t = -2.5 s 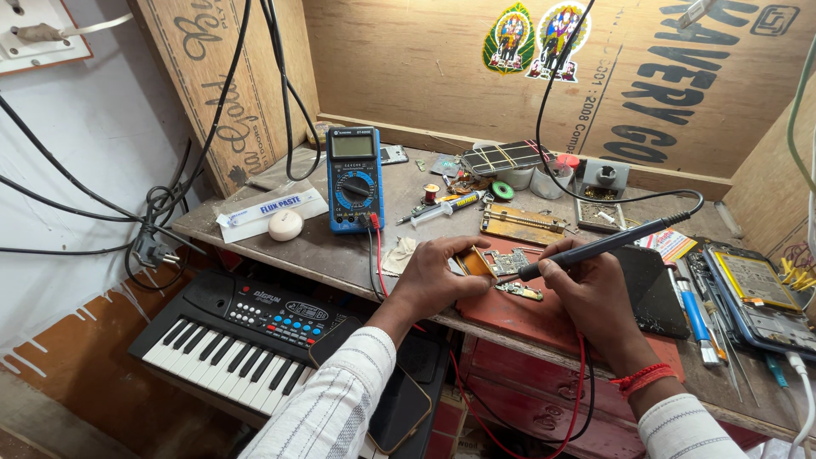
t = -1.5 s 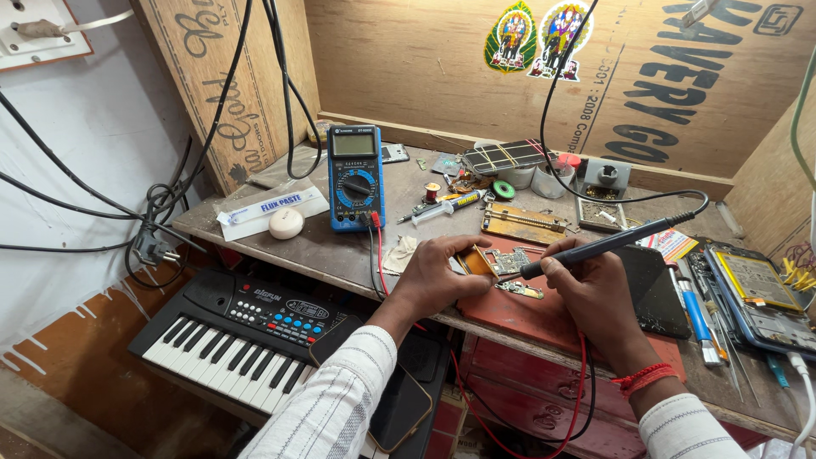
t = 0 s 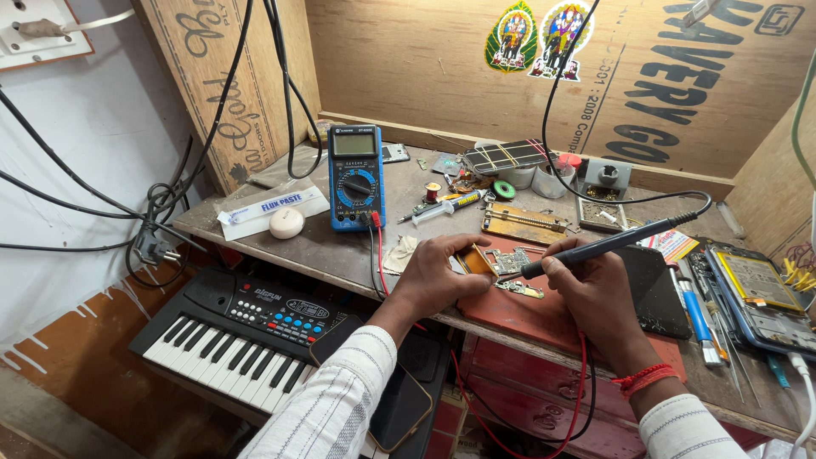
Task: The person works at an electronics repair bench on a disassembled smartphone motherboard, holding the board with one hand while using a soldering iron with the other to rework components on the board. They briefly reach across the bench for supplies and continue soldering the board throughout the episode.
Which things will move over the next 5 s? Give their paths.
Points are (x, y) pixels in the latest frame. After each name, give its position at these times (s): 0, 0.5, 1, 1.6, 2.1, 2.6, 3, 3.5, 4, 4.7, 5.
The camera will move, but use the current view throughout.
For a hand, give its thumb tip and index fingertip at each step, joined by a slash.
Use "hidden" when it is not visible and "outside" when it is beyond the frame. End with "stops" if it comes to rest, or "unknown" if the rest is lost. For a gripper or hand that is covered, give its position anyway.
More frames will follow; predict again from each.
dark blue-grey soldering iron: (600, 246) (600, 246) (599, 246) (599, 247) (598, 247) (599, 246) (604, 247) (620, 243) (622, 242) (629, 241) (629, 240)
right hand: (546, 263)/(544, 260) (547, 263)/(545, 260) (545, 263)/(543, 261) (545, 264)/(543, 263) (545, 263)/(543, 265) (547, 262)/(544, 263) (552, 261)/(548, 261) (562, 258)/(562, 257) (562, 257)/(561, 256) (569, 256)/(569, 258) (569, 255)/(569, 257)

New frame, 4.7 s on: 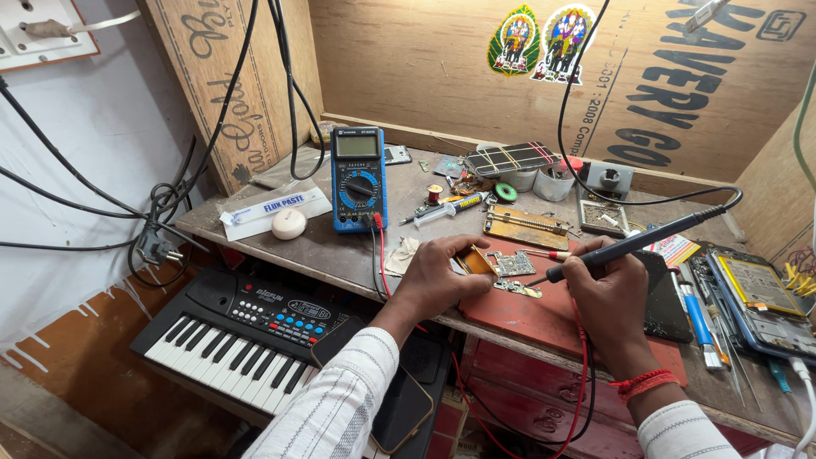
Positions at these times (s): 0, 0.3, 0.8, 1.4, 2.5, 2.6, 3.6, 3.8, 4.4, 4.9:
dark blue-grey soldering iron: (629, 245) (629, 244) (626, 242) (631, 245) (598, 252) stops
right hand: (569, 259)/(569, 261) (569, 258)/(569, 260) (567, 257)/(567, 259) (565, 258)/(565, 258) (543, 268)/(540, 265) stops

